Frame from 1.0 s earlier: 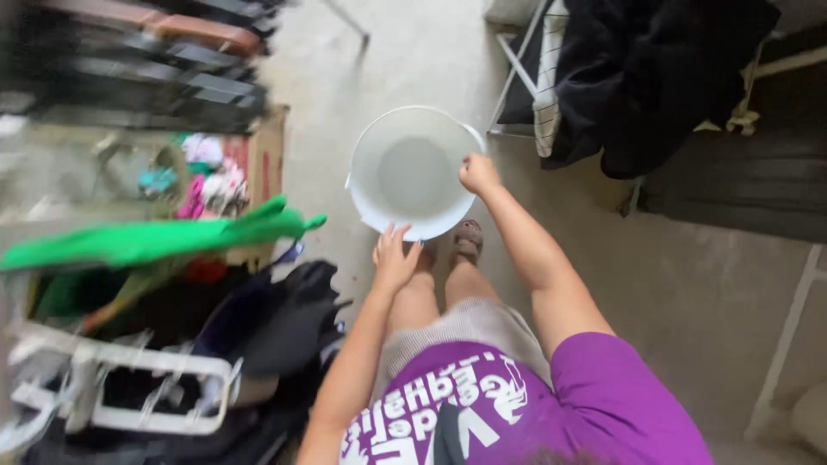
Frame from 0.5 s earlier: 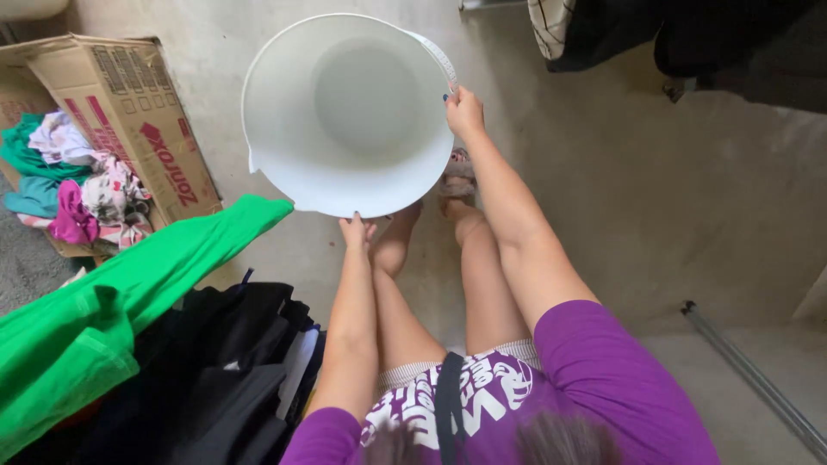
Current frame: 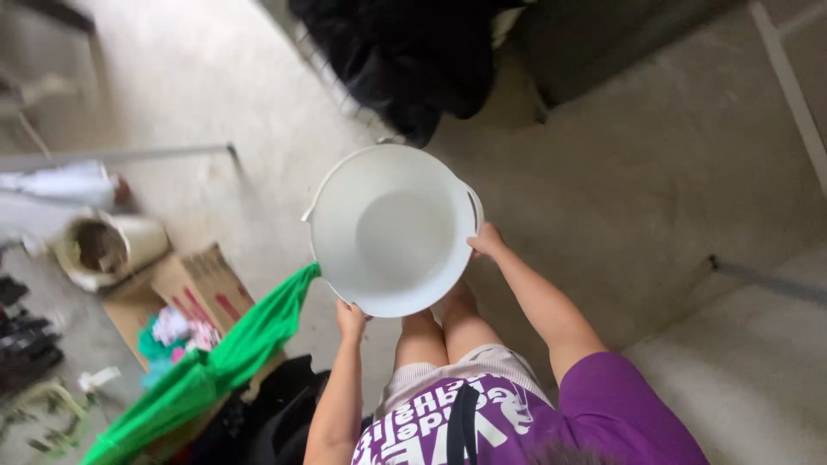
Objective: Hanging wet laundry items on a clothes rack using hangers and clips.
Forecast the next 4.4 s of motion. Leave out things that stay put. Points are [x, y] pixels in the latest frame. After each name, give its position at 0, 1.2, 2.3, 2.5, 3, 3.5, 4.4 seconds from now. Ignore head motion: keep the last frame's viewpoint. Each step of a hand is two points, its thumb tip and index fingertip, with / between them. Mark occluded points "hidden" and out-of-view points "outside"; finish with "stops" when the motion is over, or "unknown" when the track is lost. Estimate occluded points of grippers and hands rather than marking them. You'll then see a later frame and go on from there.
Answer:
white plastic bucket: [393, 230] [821, 202] outside outside hidden hidden hidden
left hand: [353, 298]/[352, 292] [726, 187]/[737, 157] [731, 232]/[726, 225] [734, 252]/[730, 243] [595, 359]/[587, 350] [550, 438]/[533, 442] outside/[456, 463]
right hand: [468, 240]/[468, 229] [761, 287]/[755, 283] outside outside [727, 170]/[728, 177] [496, 352]/[487, 349] [366, 360]/[360, 356]

